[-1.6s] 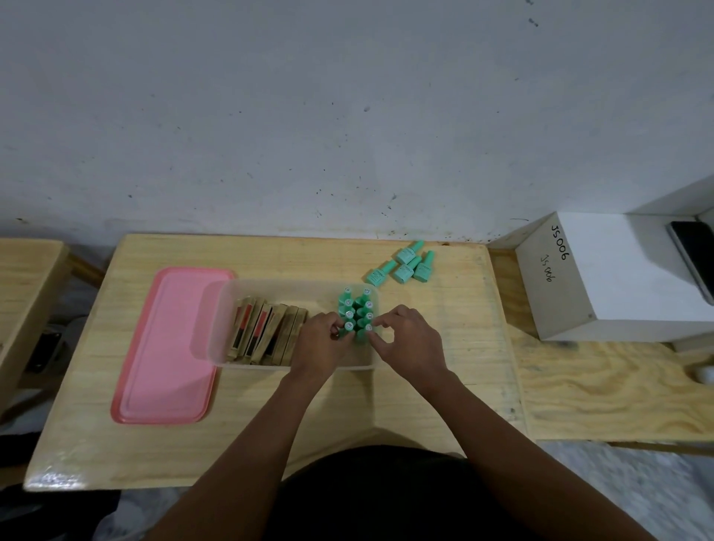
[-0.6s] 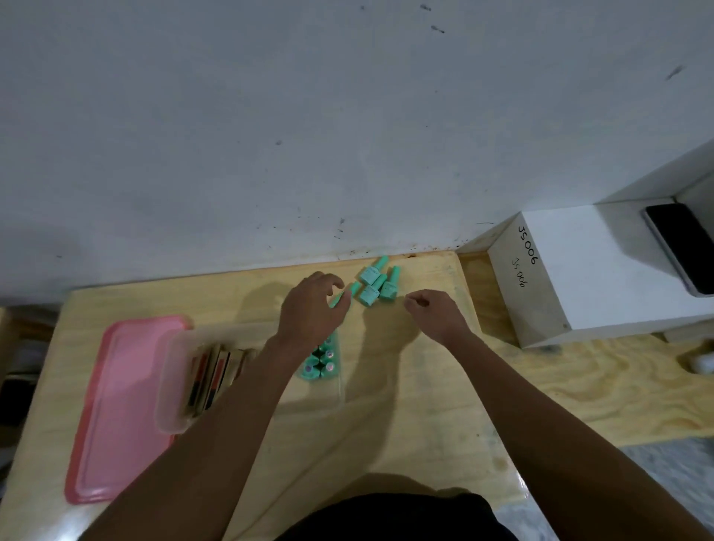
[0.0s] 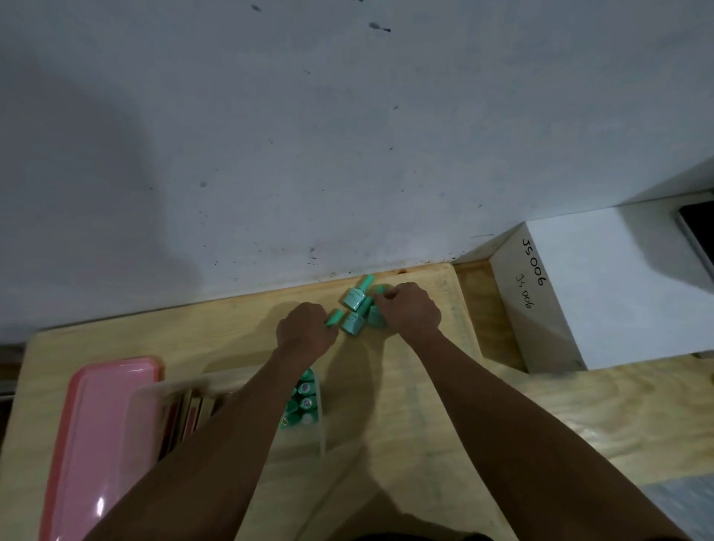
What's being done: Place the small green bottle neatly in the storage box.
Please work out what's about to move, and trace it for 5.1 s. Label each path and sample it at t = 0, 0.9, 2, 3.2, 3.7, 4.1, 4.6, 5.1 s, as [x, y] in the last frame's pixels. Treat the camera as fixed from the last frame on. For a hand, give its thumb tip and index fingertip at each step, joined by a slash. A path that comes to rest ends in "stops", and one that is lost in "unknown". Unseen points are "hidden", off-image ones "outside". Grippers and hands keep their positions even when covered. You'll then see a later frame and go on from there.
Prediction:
small green bottle: [331, 320] [264, 367] [271, 442] [285, 431] stops
small green bottle: [377, 310] [345, 379] [302, 432] stops
small green bottle: [355, 320] [355, 320] [355, 320] [355, 320] [355, 320] [355, 320] [355, 320] [377, 316]
left hand: [335, 322]/[323, 318] [267, 362]/[261, 366] [280, 454]/[271, 450] [289, 444]/[285, 439] [294, 447]/[282, 433] [279, 429]/[267, 421] [343, 293]/[338, 287] [364, 284]/[353, 280]
right hand: [378, 291]/[388, 300] [359, 366]/[364, 342] [300, 437]/[311, 418] [304, 433]/[310, 421] [310, 431]/[317, 425] [389, 375]/[388, 374] [366, 314]/[372, 312] [372, 300]/[386, 304]

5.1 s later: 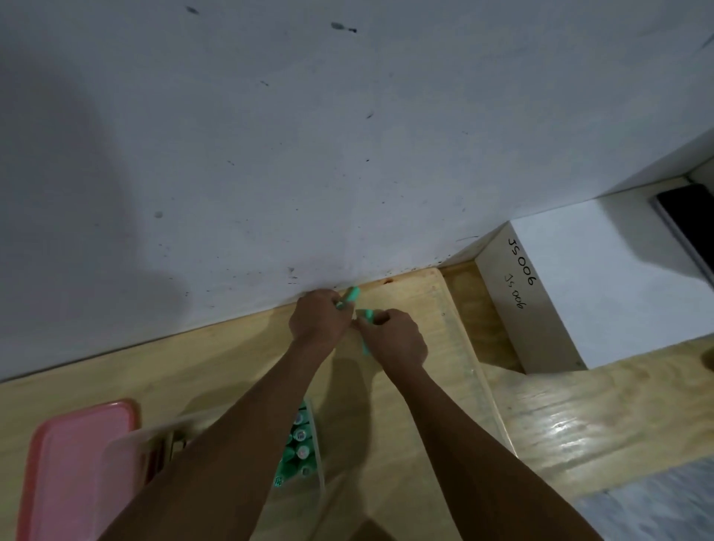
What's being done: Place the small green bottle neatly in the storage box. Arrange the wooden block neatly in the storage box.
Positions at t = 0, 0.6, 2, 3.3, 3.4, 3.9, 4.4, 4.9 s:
small green bottle: [347, 298] [325, 334] [262, 521] [276, 504] [275, 506] [260, 531] stops
small green bottle: [367, 330] [399, 357] [301, 486] [304, 486] [303, 487] [307, 484] stops
wooden block with red and black stripe: [154, 471] [154, 471] [154, 471] [154, 471] [154, 471] [154, 471] [154, 471] [140, 486]
left hand: [350, 298]/[338, 294] [330, 331]/[325, 324] [272, 521]/[268, 493] [290, 508]/[285, 486] [289, 512]/[284, 486] [155, 492]/[156, 465] [93, 510]/[104, 531] [88, 517]/[103, 521]
right hand: [360, 314]/[375, 316] [405, 349]/[410, 329] [300, 490]/[309, 474] [302, 500]/[306, 481] [303, 499]/[306, 483] [258, 490]/[261, 462] [145, 514]/[158, 505] [130, 495]/[145, 486]

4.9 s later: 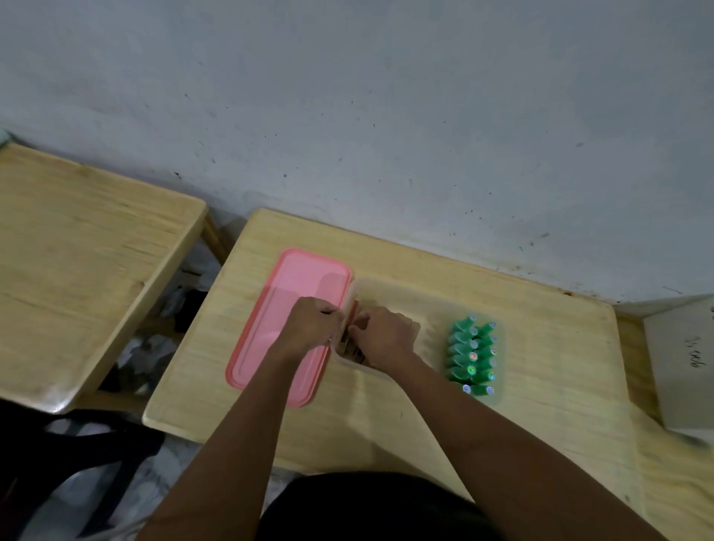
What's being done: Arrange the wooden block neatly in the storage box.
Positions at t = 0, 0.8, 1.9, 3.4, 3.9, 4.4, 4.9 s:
wooden block with red and black stripe: [365, 333] [364, 337] [361, 332] [376, 311] [364, 325] stops
right hand: [354, 322]/[356, 324] [375, 311]/[377, 307] [366, 312]/[380, 309] [372, 314]/[381, 296] [373, 314]/[374, 307] [359, 320]/[372, 307] [368, 311]/[382, 294]

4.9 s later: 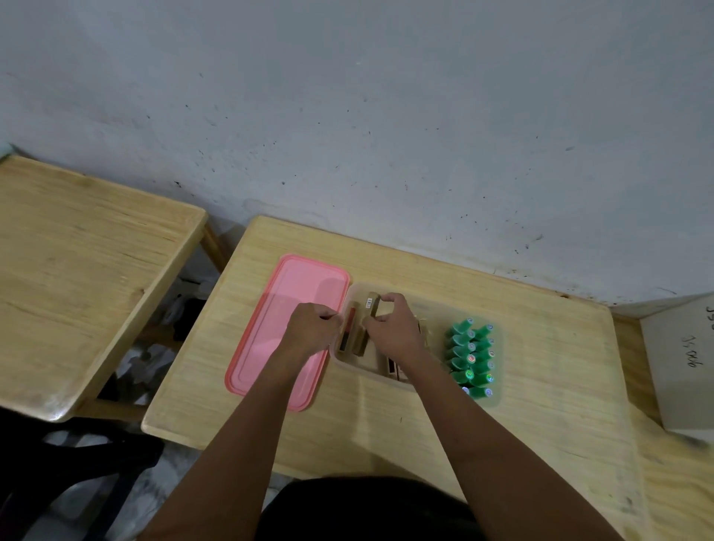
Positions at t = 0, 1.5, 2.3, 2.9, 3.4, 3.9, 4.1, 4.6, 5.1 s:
wooden block with red and black stripe: hidden hidden [390, 347] [390, 331] [388, 333] [365, 330] [361, 335] stops
wooden block with red and black stripe: hidden hidden hidden [394, 365] hidden hidden hidden hidden [384, 344]
right hand: [366, 315]/[380, 298] [363, 331]/[364, 325] [396, 321]/[395, 313] [395, 317]/[379, 321] [392, 316]/[371, 323] [368, 316]/[362, 334] [358, 320]/[357, 328] [362, 317]/[358, 333] [383, 346]/[394, 347]

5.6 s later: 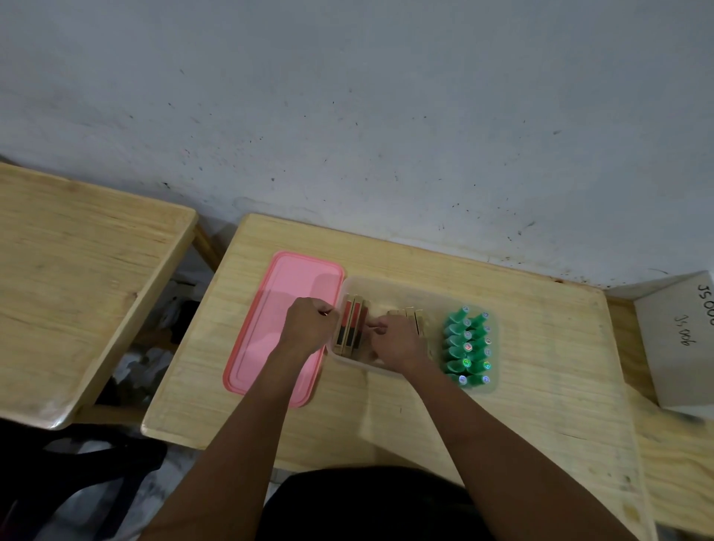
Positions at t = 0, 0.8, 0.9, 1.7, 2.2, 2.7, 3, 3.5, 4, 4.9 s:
wooden block with red and black stripe: [395, 316] [391, 322] [384, 329] [375, 316] [376, 313] [362, 325] stops
wooden block with red and black stripe: hidden hidden hidden hidden [412, 320] [412, 320] [412, 320] [412, 320] [404, 338] [369, 331]
right hand: [370, 330]/[364, 328] [389, 333]/[390, 328] [385, 336]/[386, 325] [375, 327]/[383, 330] [377, 309]/[385, 321] [364, 311]/[369, 317] [364, 319]/[364, 325] [363, 324]/[363, 331] [406, 336]/[407, 338] [408, 335]/[408, 334]

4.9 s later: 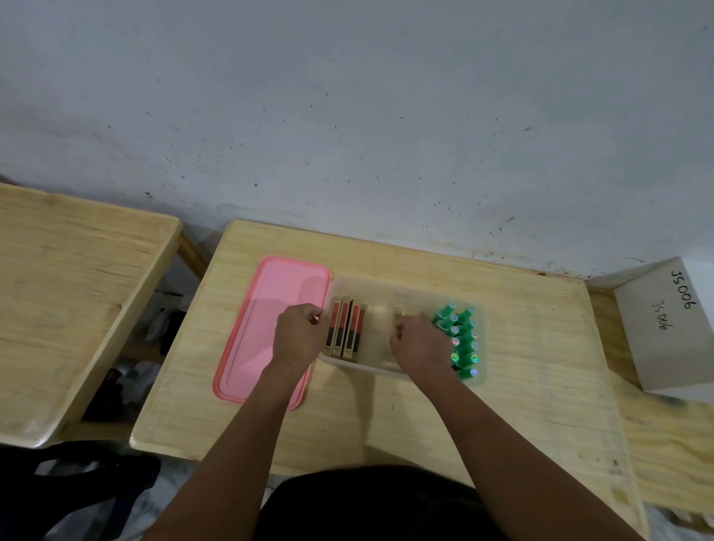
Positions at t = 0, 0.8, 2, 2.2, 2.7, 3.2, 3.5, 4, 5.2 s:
wooden block with red and black stripe: [399, 320] [374, 317] [360, 330] stops
right hand: [397, 333]/[397, 332] [375, 329]/[381, 327] [396, 313]/[403, 303] [405, 332]/[410, 321] [389, 317]/[393, 308] [374, 329]/[374, 338] [367, 328]/[374, 345] [371, 327]/[376, 337] [368, 331]/[371, 328]

